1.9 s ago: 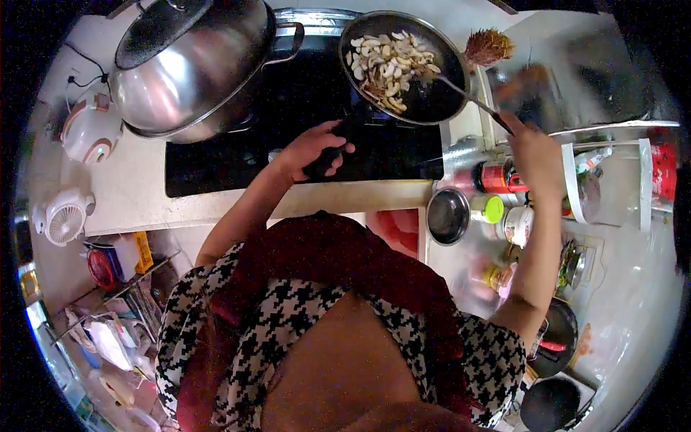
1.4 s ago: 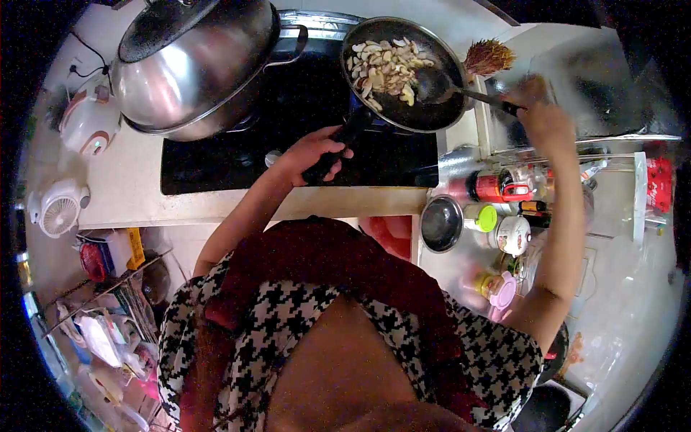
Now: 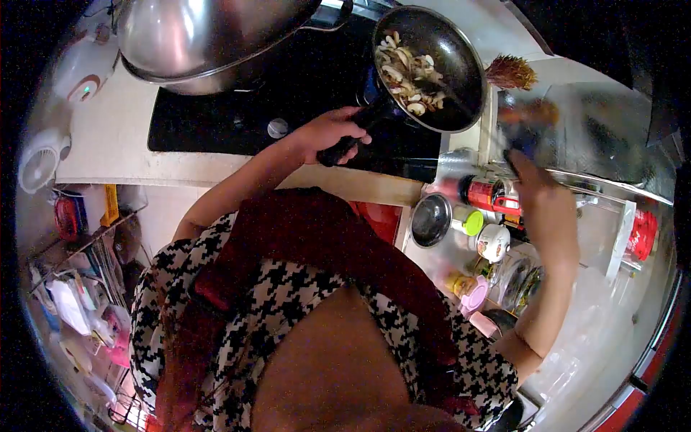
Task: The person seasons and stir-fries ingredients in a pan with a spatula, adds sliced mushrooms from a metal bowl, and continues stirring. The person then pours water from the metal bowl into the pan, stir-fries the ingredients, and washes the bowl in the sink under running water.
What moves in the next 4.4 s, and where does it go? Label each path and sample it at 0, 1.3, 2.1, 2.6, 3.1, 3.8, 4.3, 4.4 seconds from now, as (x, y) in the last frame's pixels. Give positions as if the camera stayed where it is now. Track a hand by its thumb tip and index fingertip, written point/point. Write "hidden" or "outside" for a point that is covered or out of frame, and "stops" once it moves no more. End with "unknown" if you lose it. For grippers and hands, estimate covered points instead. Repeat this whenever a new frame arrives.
metal spatula with dark handle: (475, 116) (475, 75) (464, 100) (464, 126) (459, 117) (474, 109) (456, 119) (464, 119)
sliced mushrooms and meat: (408, 76) (410, 69) (420, 69) (421, 73) (425, 74) stops
left hand: (363, 132)/(372, 120) (362, 129)/(361, 110) (362, 129)/(368, 116) (362, 129)/(367, 117) (365, 133)/(365, 133) (365, 133)/(363, 137) (365, 124)/(366, 132) (360, 118)/(362, 123)
right hand: (526, 182)/(520, 153) (487, 95)/(485, 74) (485, 142)/(487, 120) (485, 179)/(482, 152) (475, 164)/(478, 141) (486, 158)/(491, 138) (467, 164)/(469, 138) (474, 162)/(478, 138)

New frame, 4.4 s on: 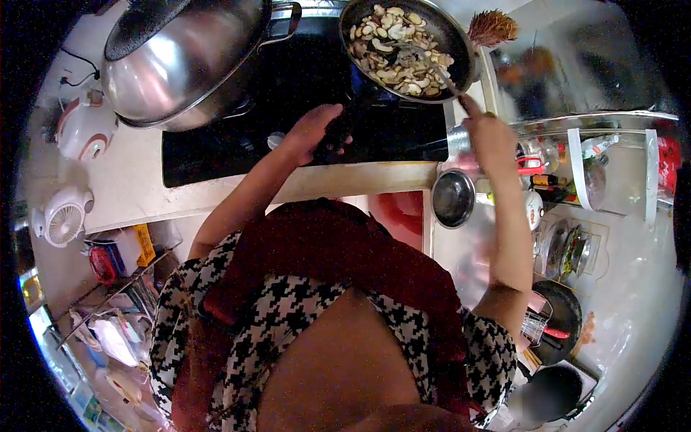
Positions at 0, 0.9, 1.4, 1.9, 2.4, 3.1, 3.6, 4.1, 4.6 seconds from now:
metal spatula with dark handle: (448, 82) (463, 95) (443, 90) (434, 85) (447, 69) (445, 105) (446, 111) (458, 112) (440, 102)
left hand: (341, 109)/(346, 114) (375, 63)/(382, 39) (306, 104)/(307, 87) (305, 115)/(306, 100) (314, 133)/(316, 118) (312, 113)/(322, 114) (341, 132)/(345, 127) (337, 123)/(342, 125) (337, 124)/(343, 126)
right hand: (472, 123)/(469, 97) (490, 141)/(489, 115) (463, 134)/(460, 109) (457, 131)/(457, 105) (454, 93)/(460, 79) (462, 152)/(463, 122) (457, 155)/(460, 127) (494, 174)/(492, 145) (465, 150)/(463, 126)

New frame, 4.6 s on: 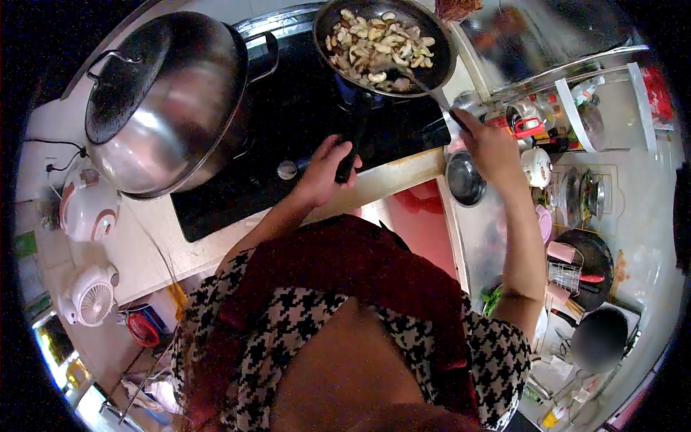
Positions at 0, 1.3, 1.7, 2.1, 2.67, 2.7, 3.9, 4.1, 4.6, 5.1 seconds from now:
metal spatula with dark handle: (434, 94) (416, 107) stops
small metal bowl: (465, 178) (466, 178) (452, 162) (470, 225) (494, 306) (494, 313) (516, 355) stops
left hand: (345, 143)/(350, 143) (321, 139)/(357, 146) (405, 193)/(408, 192) (464, 228)/(461, 216) (501, 295)/(499, 295) (502, 300)/(500, 301) (519, 354)/(515, 351) stops
right hand: (470, 135)/(463, 113) (479, 187)/(483, 202) (459, 181)/(458, 186) (482, 244)/(480, 241) (500, 346)/(492, 337) (498, 352)/(491, 342) (517, 376)/(511, 375) (528, 359)/(525, 360) (533, 353)/(531, 354) (535, 354)/(531, 354)

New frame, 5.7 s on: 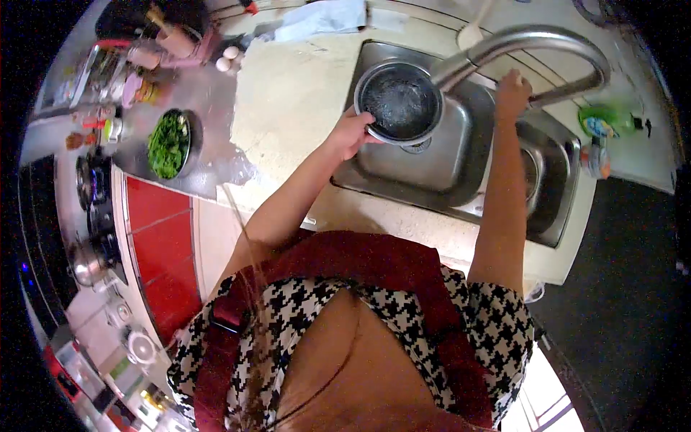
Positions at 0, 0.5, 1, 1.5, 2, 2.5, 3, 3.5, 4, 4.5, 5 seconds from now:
small metal bowl: (398, 103) (301, 128) (169, 175) (116, 189) (87, 187) (69, 177) (66, 158) (64, 151) (67, 173) (71, 195) (67, 176)
metal faucet lever: (512, 78) (445, 102) hidden hidden hidden hidden hidden hidden hidden hidden hidden
left hand: (373, 117)/(378, 107) (275, 150)/(285, 137) (170, 246)/(173, 234) (149, 270)/(154, 264) (123, 260)/(127, 254) (98, 249)/(100, 244) (98, 250)/(100, 245) (96, 247)/(99, 243) (95, 242)/(98, 238) (99, 248)/(101, 244) (102, 253)/(105, 249)
right hand: (506, 70)/(513, 75) (332, 132)/(337, 133) (178, 182)/(184, 175) (119, 185)/(125, 187) (87, 182)/(91, 182) (68, 173)/(72, 173) (64, 154)/(67, 152) (64, 147)/(67, 145) (64, 168)/(67, 164) (68, 191)/(70, 187) (66, 171)/(69, 170)

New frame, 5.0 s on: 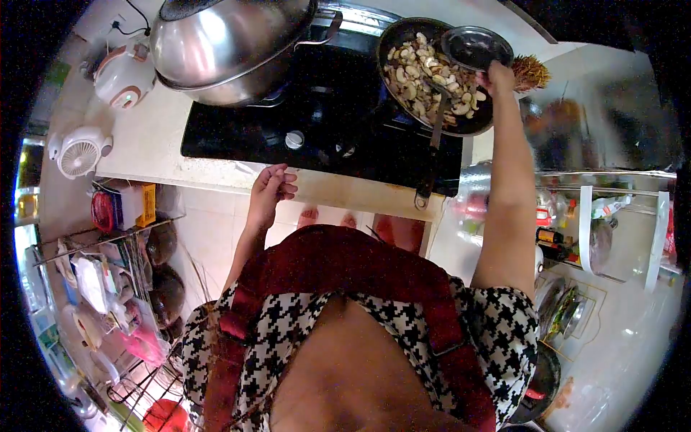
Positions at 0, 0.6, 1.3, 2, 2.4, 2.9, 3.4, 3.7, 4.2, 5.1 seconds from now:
metal spatula with dark handle: (436, 136) (436, 136) (436, 136) (436, 136) (436, 136) (436, 136) (437, 138) (474, 138) (465, 129) (488, 118)
small metal bowl: (476, 50) (459, 52) (516, 100) (526, 88) (511, 59) (491, 81) (322, 124) (352, 118) (358, 119) (359, 120)
sliced mushrooms and meat: (429, 81) (429, 81) (429, 81) (429, 81) (429, 81) (429, 81) (429, 81) (439, 89) stops
left hand: (279, 170)/(286, 167) (298, 160)/(304, 157) (303, 147)/(310, 143) (300, 153)/(307, 153) (294, 160)/(300, 157) (307, 121)/(319, 101) (281, 136)/(294, 131) (318, 129)/(339, 123) (323, 131)/(340, 123) (324, 134)/(340, 128)
right hand: (491, 62)/(486, 63) (473, 61)/(467, 64) (534, 116)/(522, 116) (537, 99)/(551, 99) (516, 79)/(527, 57) (505, 112)/(502, 103) (421, 184)/(450, 153) (486, 184)/(493, 157) (479, 175)/(482, 153) (499, 163)/(503, 145)

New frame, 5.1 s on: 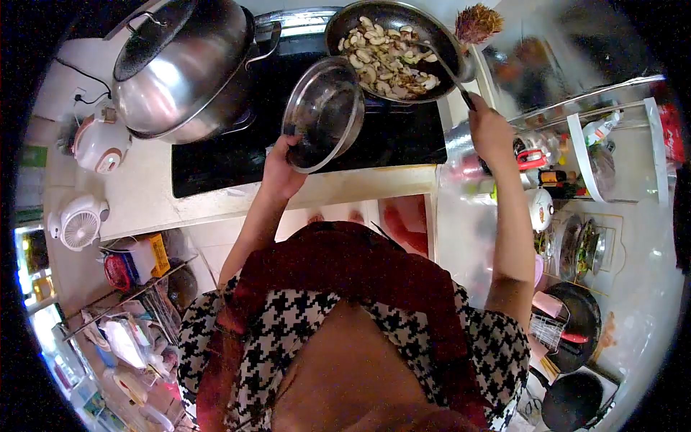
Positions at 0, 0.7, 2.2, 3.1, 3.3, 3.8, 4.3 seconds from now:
metal spatula with dark handle: (451, 76) (433, 61) (453, 109) (451, 90) (422, 67) (419, 61) (441, 81)
right hand: (473, 115)/(472, 96) (444, 87)/(443, 70) (493, 151)/(484, 128) (495, 103)/(479, 94) (468, 84)/(453, 74) (460, 91)/(444, 69) (475, 113)/(466, 91)

